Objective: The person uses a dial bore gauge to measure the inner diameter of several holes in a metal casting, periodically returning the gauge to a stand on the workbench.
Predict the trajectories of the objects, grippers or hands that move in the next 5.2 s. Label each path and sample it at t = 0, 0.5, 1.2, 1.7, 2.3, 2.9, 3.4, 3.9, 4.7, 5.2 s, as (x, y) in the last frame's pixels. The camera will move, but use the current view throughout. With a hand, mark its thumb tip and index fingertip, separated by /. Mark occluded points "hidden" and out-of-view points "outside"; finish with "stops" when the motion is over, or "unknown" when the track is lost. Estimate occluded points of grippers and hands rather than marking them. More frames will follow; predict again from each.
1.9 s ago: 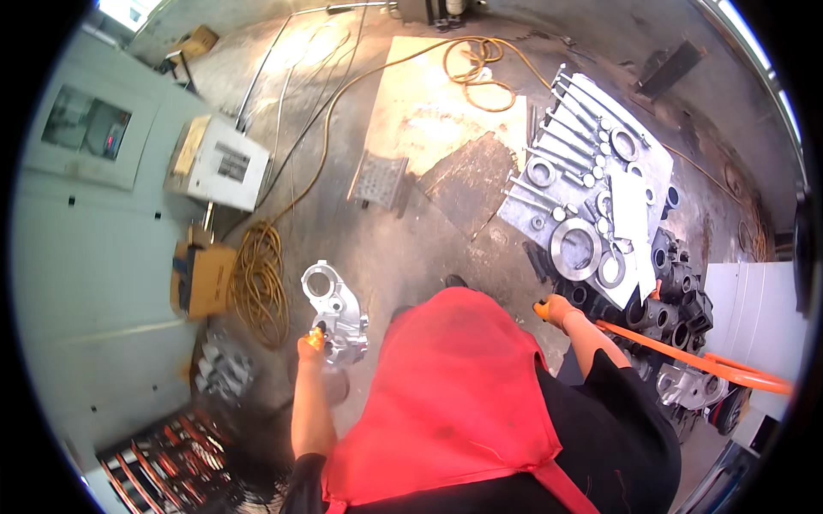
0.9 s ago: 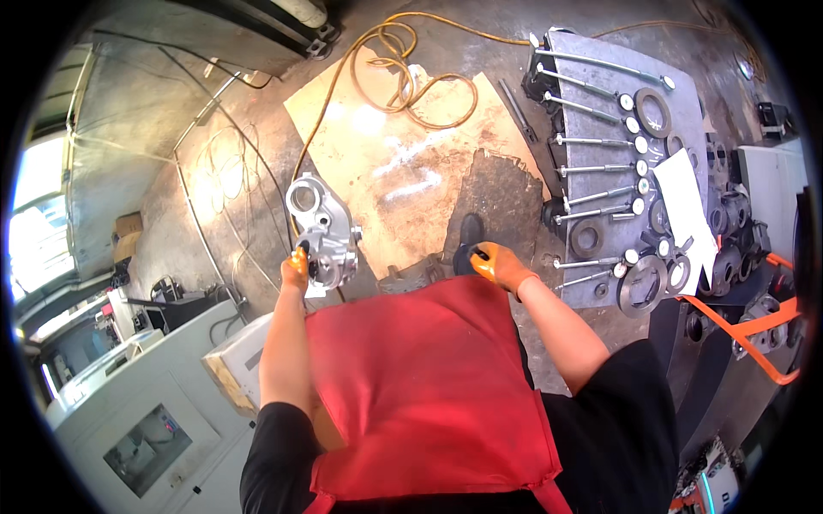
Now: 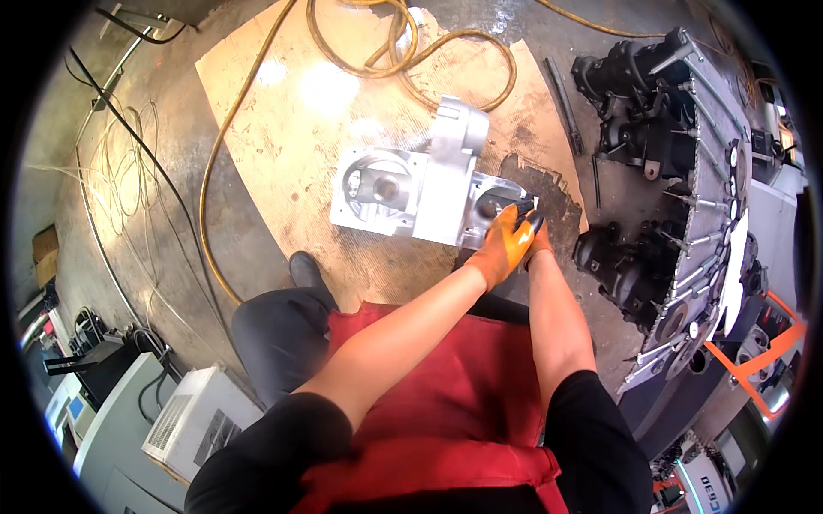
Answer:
long dial bore gauge with gray-green grip: (715, 69) (715, 69) (715, 69) (715, 69) (715, 69) (703, 89) (703, 87) (767, 187) (556, 474) (479, 400)
left hand: (533, 221)/(530, 213) (351, 202)/(341, 192) (353, 202)/(342, 186) (359, 193)/(350, 189) (329, 220)/(328, 211) (315, 241)/(310, 234) (323, 248)/(317, 237) (335, 225)/(329, 220) (363, 219)/(356, 210) (354, 222)/(344, 213)
right hand: (530, 202)/(514, 210) (511, 191)/(520, 199) (510, 213)/(539, 207) (546, 240)/(575, 226) (689, 253)/(688, 241) (709, 78)/(708, 90) (712, 78)/(711, 84) unknown

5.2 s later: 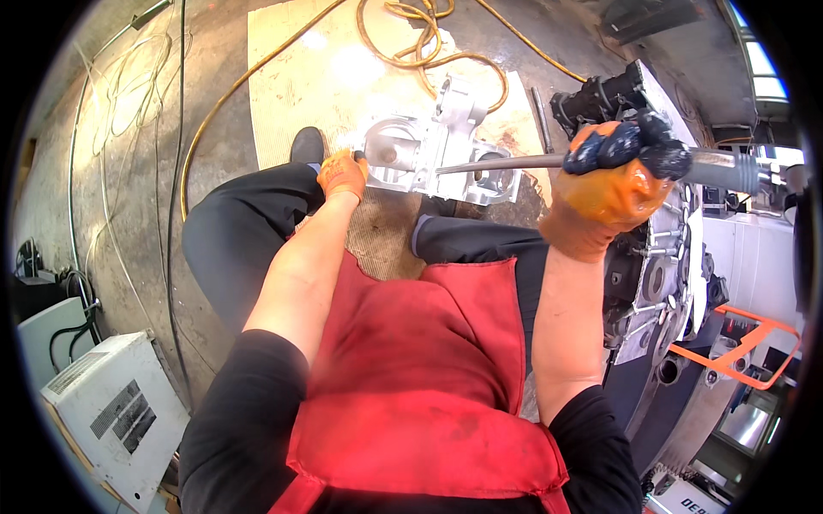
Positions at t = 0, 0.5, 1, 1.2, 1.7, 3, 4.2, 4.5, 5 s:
long dial bore gauge with gray-green grip: (566, 161) (494, 127) (495, 116) (490, 125) (471, 124) (455, 108) (465, 78) (464, 78) (483, 113)
left hand: (361, 160)/(351, 154) (378, 136)/(387, 118) (376, 147)/(382, 129) (376, 150)/(380, 128) (381, 139)/(393, 116) (386, 140)/(400, 118) (385, 137)/(395, 121) (382, 140)/(395, 123) (366, 142)/(359, 118)
right hand: (669, 145)/(641, 120) (557, 103)/(514, 103) (564, 98)/(522, 88) (569, 108)/(516, 99) (507, 100)/(482, 99) (446, 77)/(456, 70) (431, 62)/(438, 62) (430, 62)/(439, 58) (475, 80)/(464, 86)

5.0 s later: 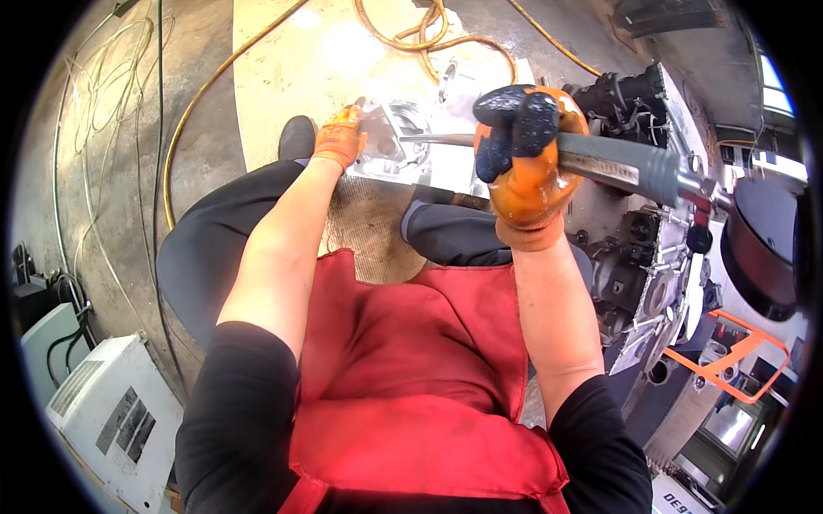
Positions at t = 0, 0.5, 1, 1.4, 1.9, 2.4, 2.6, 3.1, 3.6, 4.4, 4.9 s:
long dial bore gauge with gray-green grip: (521, 146) (511, 135) (507, 127) (504, 113) (493, 102) (473, 79) (468, 88) (476, 94) (610, 186) (476, 117) (455, 122)
left hand: (363, 134)/(355, 107) (360, 138)/(361, 113) (362, 143)/(366, 116) (362, 144)/(368, 119) (353, 146)/(361, 124) (352, 141)/(361, 118) (353, 141)/(364, 119) (355, 144)/(362, 122) (380, 102)/(389, 80) (405, 130)/(431, 117) (420, 122)/(430, 117)
right hand: (518, 104)/(499, 107) (478, 120)/(478, 102) (475, 118)/(474, 96) (463, 108)/(467, 81) (443, 104)/(454, 97) (427, 82)/(439, 70) (425, 94)/(431, 73) (434, 89)/(441, 76) (661, 140)/(612, 116) (509, 61)/(482, 78) (470, 62)/(439, 82)

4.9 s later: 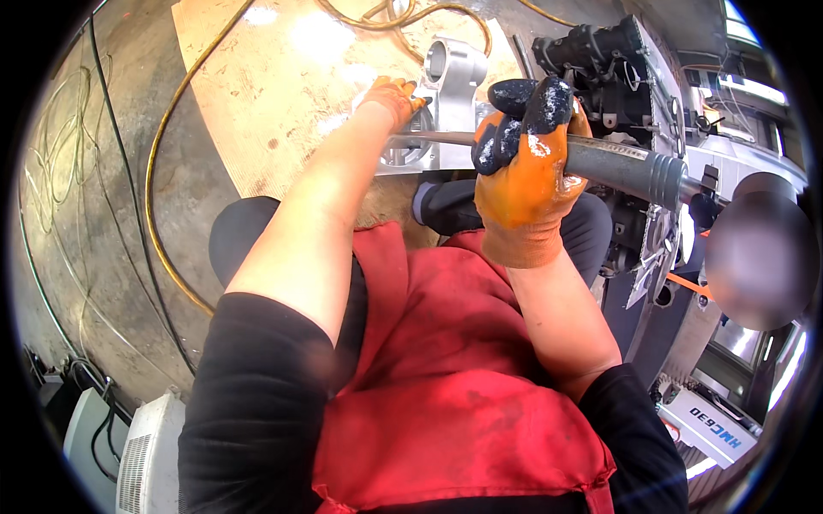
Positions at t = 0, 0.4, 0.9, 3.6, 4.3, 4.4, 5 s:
long dial bore gauge with gray-green grip: (534, 148) (532, 151) (542, 140) (652, 56) stops
left hand: (412, 104)/(419, 96) (405, 110)/(416, 104) (405, 107)/(404, 98) (648, 52)/(649, 49) outside outside (312, 126)/(309, 140)
right hand: (548, 89)/(505, 100) (519, 102)/(507, 98) (527, 94)/(518, 84) (627, 94)/(622, 81) (635, 119)/(620, 106) (634, 119)/(619, 106) (501, 130)/(495, 118)

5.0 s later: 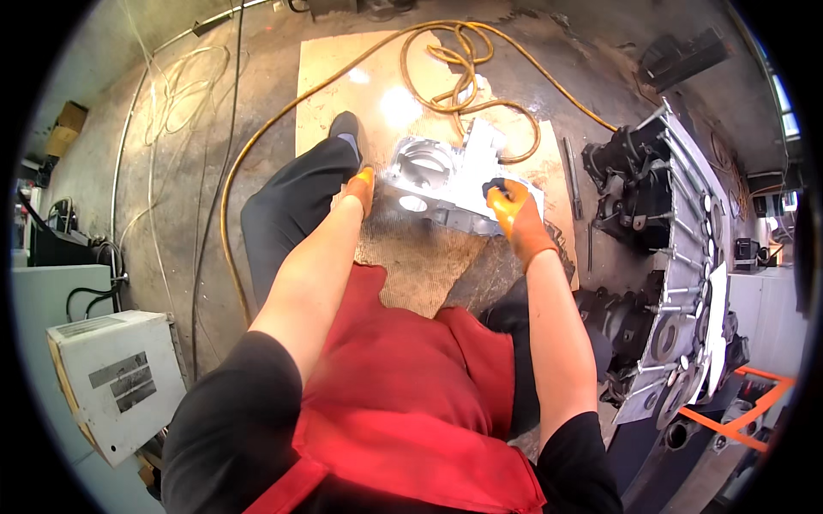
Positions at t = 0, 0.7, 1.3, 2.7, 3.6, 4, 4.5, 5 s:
silver machined metal casting: (463, 184) (463, 187) (389, 185) (416, 170) (419, 170) (425, 166) (456, 166) (488, 196)
left hand: (368, 169)/(365, 183) (394, 154)/(407, 157) (345, 135)/(344, 122) (364, 154)/(370, 134) (369, 142)/(369, 116) (385, 153)/(383, 123) (424, 159)/(419, 127) (484, 216)/(497, 177)
right hand: (488, 188)/(494, 184) (537, 219)/(549, 222) (464, 224)/(465, 226) (462, 170)/(482, 162) (475, 209)/(480, 199) (485, 205)/(486, 203) (492, 197)/(493, 195) (536, 190)/(538, 174)

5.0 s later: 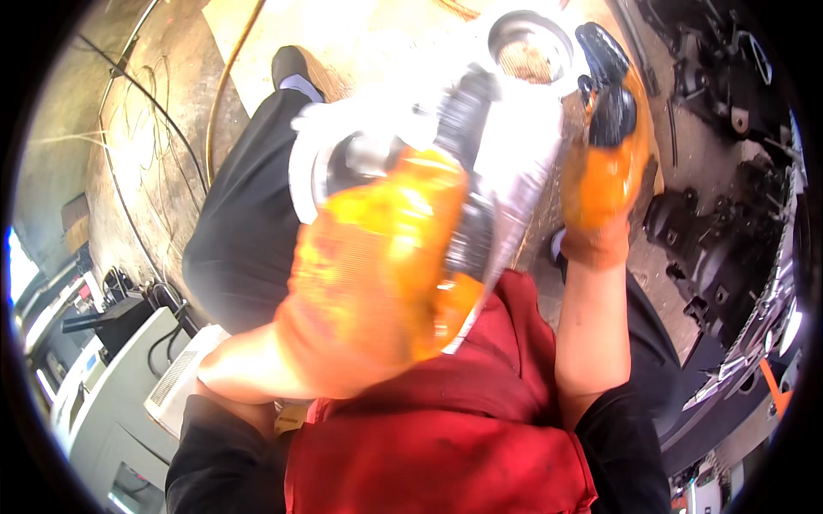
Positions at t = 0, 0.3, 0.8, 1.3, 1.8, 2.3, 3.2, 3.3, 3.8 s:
silver machined metal casting: (476, 167) (554, 196) (524, 192) (530, 198) stops
shorter dial bore gauge with worn gray grip: hidden hidden (746, 357) (746, 357) (746, 357) (740, 328) hidden hidden hidden
left hand: (461, 247)/(467, 154) (456, 260)/(471, 205) (410, 142)/(390, 81) (399, 96)/(385, 41) (400, 79)/(411, 22) (423, 105)/(440, 42) (465, 191)/(492, 115) (467, 192)/(492, 113) (461, 192)/(501, 114)
right hand: (589, 113)/(587, 70) (643, 137)/(627, 100) (656, 143)/(670, 123) (786, 347)/(782, 325) (755, 367)/(749, 358) (739, 321)/(741, 318) unknown

